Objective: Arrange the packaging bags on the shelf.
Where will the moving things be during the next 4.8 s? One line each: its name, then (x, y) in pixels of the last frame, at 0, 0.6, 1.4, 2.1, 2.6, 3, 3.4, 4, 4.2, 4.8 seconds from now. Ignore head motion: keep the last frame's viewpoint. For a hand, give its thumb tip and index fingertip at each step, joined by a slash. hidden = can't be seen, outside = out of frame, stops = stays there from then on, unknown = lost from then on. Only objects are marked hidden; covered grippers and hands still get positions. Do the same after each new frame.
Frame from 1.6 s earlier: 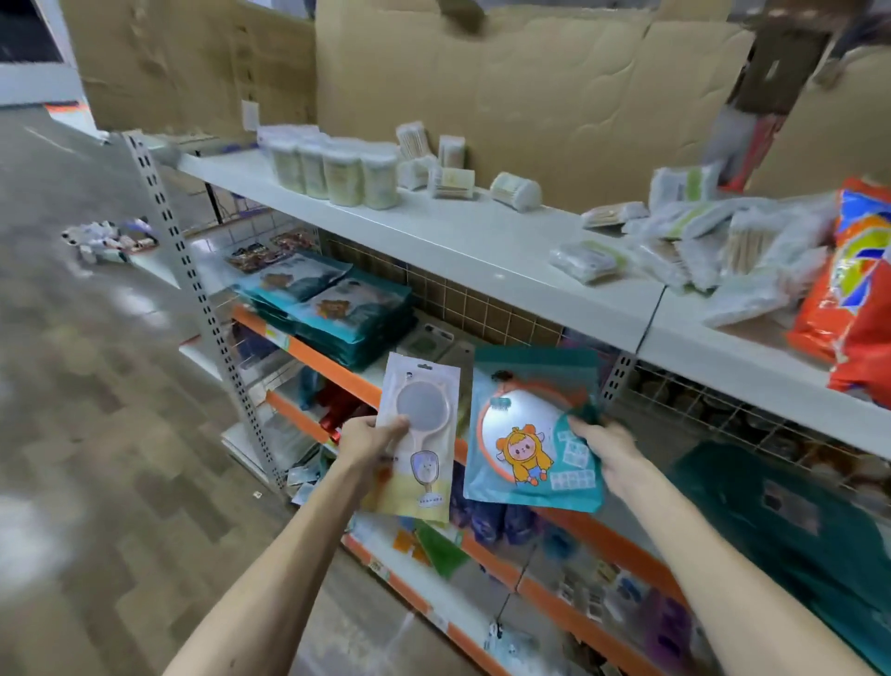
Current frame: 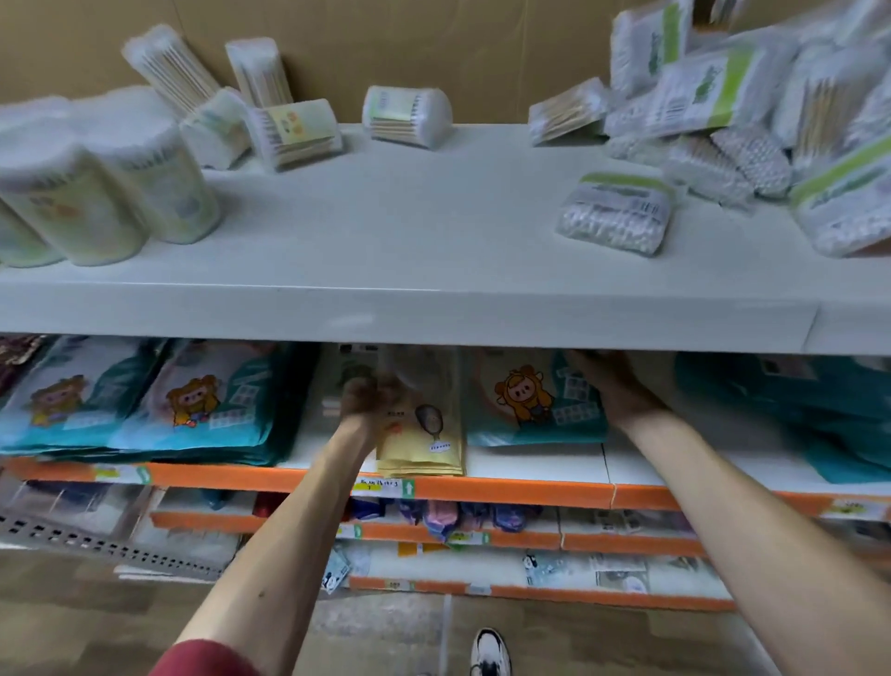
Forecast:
yellow and white hand mirror packet: (420, 408) (416, 405) (374, 452) (374, 452) (413, 395) (416, 398) (416, 396) (418, 401) stops
teal cartoon mirror bag: (536, 393) (524, 413) (484, 516) (496, 513) (521, 415) (516, 409) (515, 410) (402, 422) (339, 424) (171, 402)
left hand: (394, 395)/(394, 392) (376, 400)/(371, 377) (276, 446)/(286, 415) (332, 488)/(336, 450) (427, 448)/(390, 414) (423, 448)/(401, 444) (423, 447)/(395, 424) (228, 428)/(219, 388) (158, 441)/(145, 390) outside
right hand: (562, 342)/(567, 348) (570, 387)/(568, 391) (551, 485)/(546, 483) (556, 494)/(555, 494) (567, 417)/(577, 413) (564, 395)/(564, 400) (566, 396)/(568, 403) (454, 409)/(466, 406) (394, 400)/(411, 403) (239, 394)/(269, 392)

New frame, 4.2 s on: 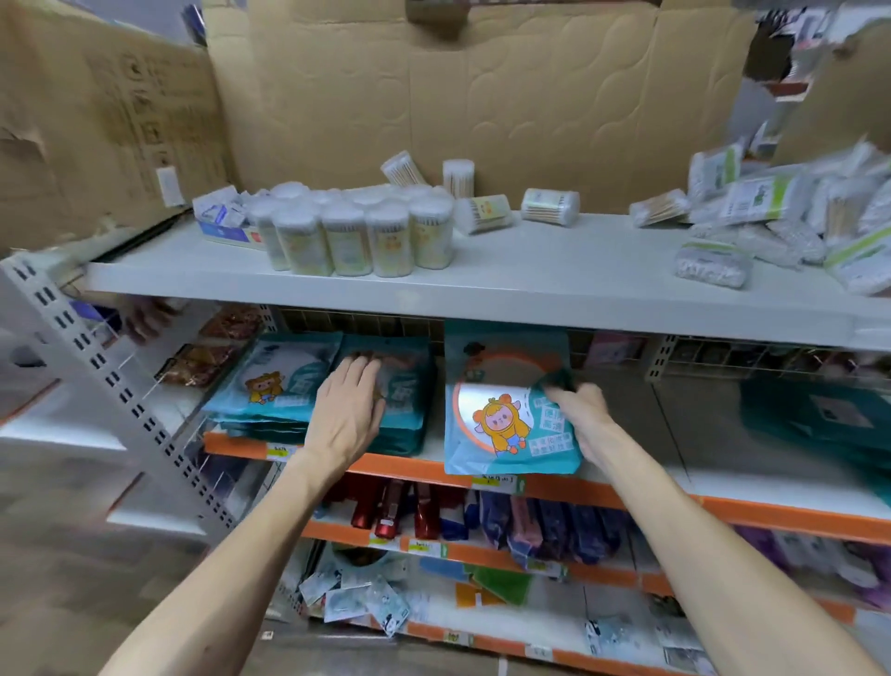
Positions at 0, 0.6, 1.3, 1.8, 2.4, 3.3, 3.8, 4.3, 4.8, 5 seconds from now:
teal cartoon mirror bag: (510, 399) (375, 384) (353, 380) (337, 377) (321, 373) hidden hidden hidden hidden hidden
left hand: (378, 403)/(373, 367) (228, 394)/(237, 364) (278, 380)/(287, 342) (277, 380)/(281, 341) (411, 438)/(428, 382) outside outside outside outside outside
right hand: (540, 391)/(547, 398) (415, 385)/(430, 388) (399, 366)/(406, 372) (353, 389)/(369, 373) (457, 452)/(501, 400) outside outside outside outside outside

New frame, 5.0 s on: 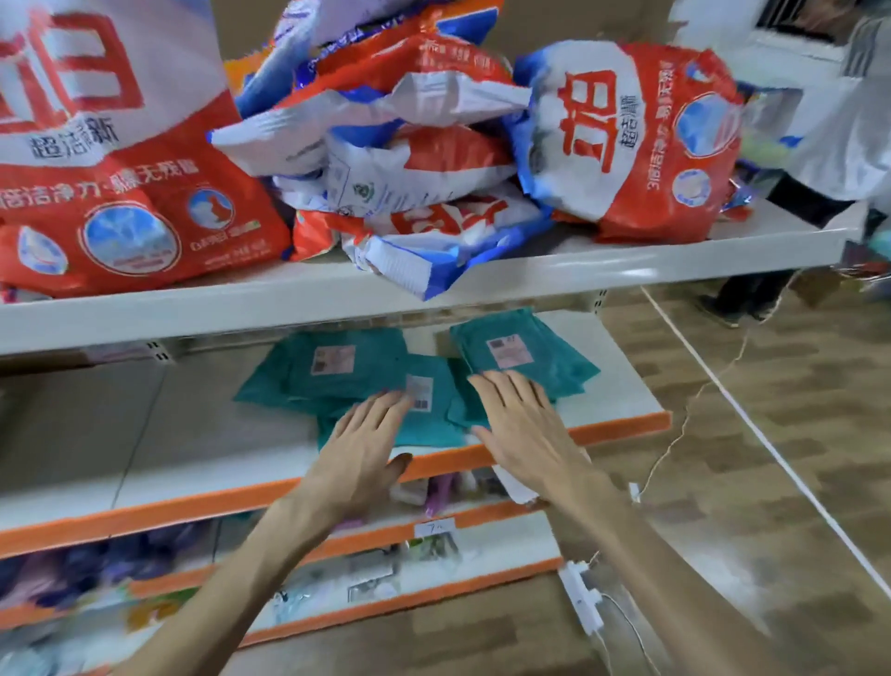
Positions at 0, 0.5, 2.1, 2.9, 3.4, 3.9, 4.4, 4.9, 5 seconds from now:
teal cartoon mirror bag: (341, 365) (341, 365) (365, 386) (373, 402) (361, 395) (362, 416) (369, 401) (369, 397) (362, 400)
teal cartoon mirror bag: (508, 351) (508, 351) (497, 382) (494, 387) (492, 370) (502, 383) (529, 402) (515, 379) (522, 380)
left hand: (408, 454)/(411, 396) (402, 399)/(387, 376) (297, 335)/(300, 331) (360, 412)/(343, 407) (335, 396)/(322, 387) (335, 419)/(322, 402) (336, 393)/(332, 391) (329, 390)/(320, 389) (320, 397)/(312, 395)
right hand: (477, 430)/(478, 379) (478, 392)/(496, 367) (542, 389)/(547, 390) (507, 388)/(520, 396) (484, 402)/(483, 412) (492, 380)/(509, 330) (533, 369)/(541, 369) (542, 380)/(547, 377) (548, 380)/(558, 380)

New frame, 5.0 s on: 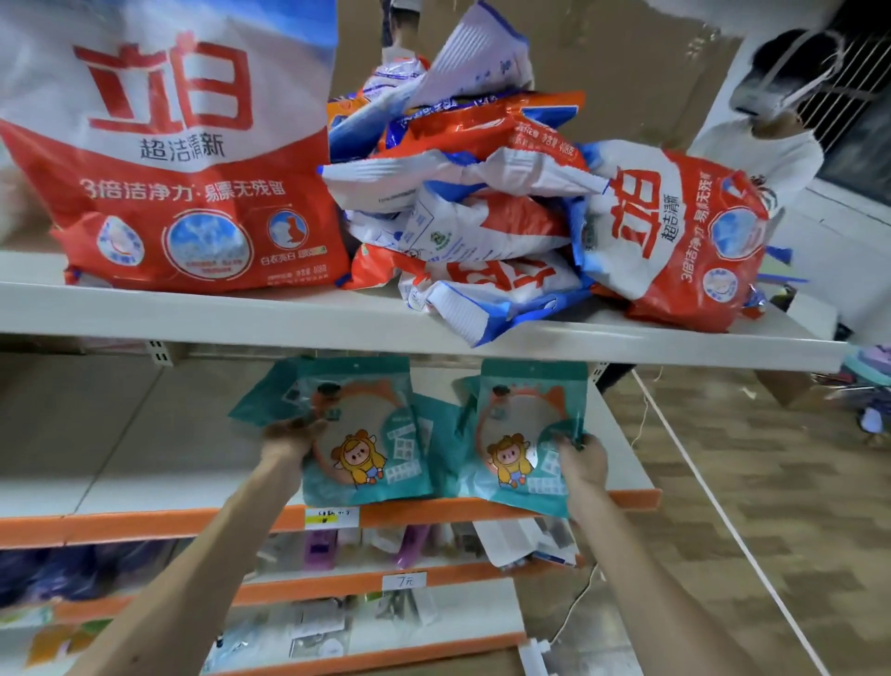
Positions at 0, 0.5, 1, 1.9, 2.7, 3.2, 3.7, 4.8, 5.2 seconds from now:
teal cartoon mirror bag: (361, 432) (224, 541) outside outside outside outside outside outside hidden
teal cartoon mirror bag: (523, 436) (407, 551) (75, 586) outside outside outside outside outside hidden
left hand: (324, 423)/(315, 420) (200, 507)/(191, 506) outside unknown
right hand: (553, 441)/(561, 441) (468, 527)/(468, 525) (218, 535)/(225, 527) outside outside outside outside outside outside

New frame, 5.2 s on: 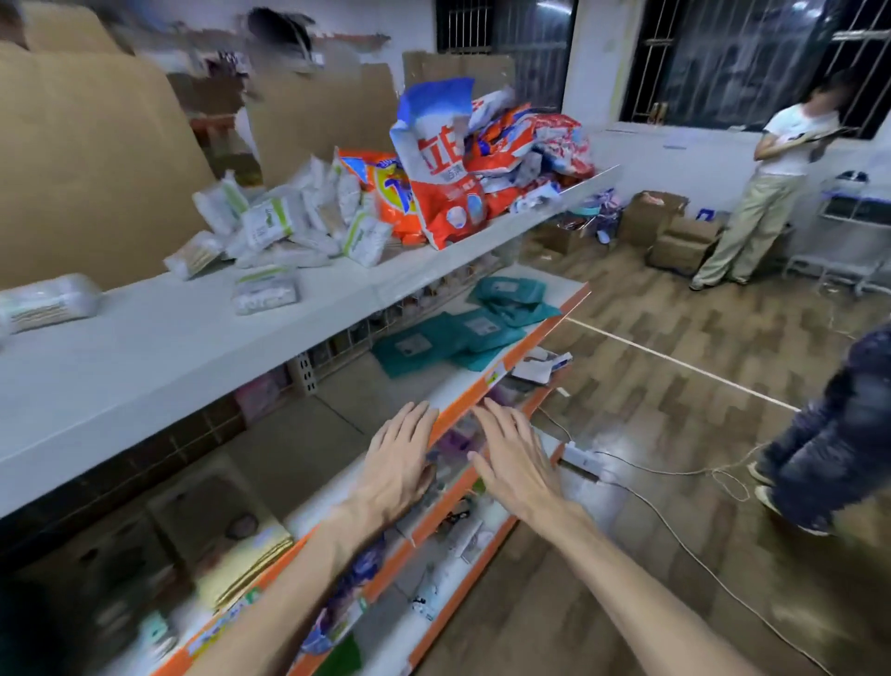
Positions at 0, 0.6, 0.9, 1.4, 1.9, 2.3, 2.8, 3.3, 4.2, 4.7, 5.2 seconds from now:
teal cartoon mirror bag: (414, 346) (414, 346) (414, 346) (414, 346) (414, 346) (414, 346) (430, 335) (433, 366) (440, 375) stops
teal cartoon mirror bag: (480, 329) (480, 329) (480, 329) (480, 329) (480, 329) (480, 329) (480, 329) (477, 332) (475, 332) (479, 304) (475, 342)
left hand: (427, 471)/(430, 414) (543, 397)/(538, 363) (565, 359)/(566, 333) (518, 342)/(512, 318) (458, 364)/(442, 347) (446, 368)/(441, 356) (443, 334)/(444, 334) (416, 335)/(425, 335) (442, 374)/(437, 374) (441, 378)/(434, 382) (440, 379)/(433, 383)
right hand: (474, 449)/(478, 405) (583, 402)/(582, 368) (599, 367)/(598, 340) (548, 323)/(544, 305) (512, 321)/(504, 308) (516, 324)/(506, 312) (509, 326)/(499, 314) (501, 329)/(490, 317) (510, 331)/(492, 328) (483, 280)/(487, 286) (510, 333)/(510, 335)

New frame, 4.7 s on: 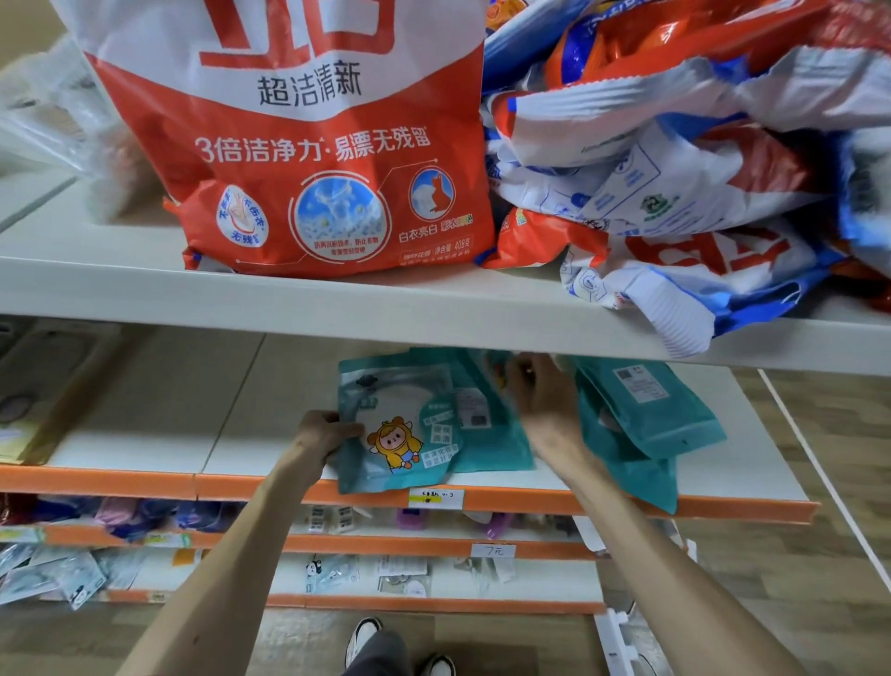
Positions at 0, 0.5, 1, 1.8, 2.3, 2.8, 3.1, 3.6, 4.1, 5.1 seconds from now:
teal cartoon mirror bag: (398, 424) (397, 425) (397, 426) (379, 422) (224, 443) outside outside outside outside outside
teal cartoon mirror bag: (508, 383) (500, 420) (496, 427) (497, 423) (387, 419) (50, 520) outside outside outside outside
left hand: (364, 432)/(358, 428) (365, 432)/(359, 428) (367, 434)/(362, 429) (349, 422)/(342, 419) (159, 465)/(155, 467) outside outside outside outside outside
right hand: (513, 358)/(514, 373) (537, 459)/(537, 462) (511, 398)/(540, 393) (533, 411)/(533, 414) (425, 401)/(427, 402) (66, 497)/(81, 495) outside outside outside outside

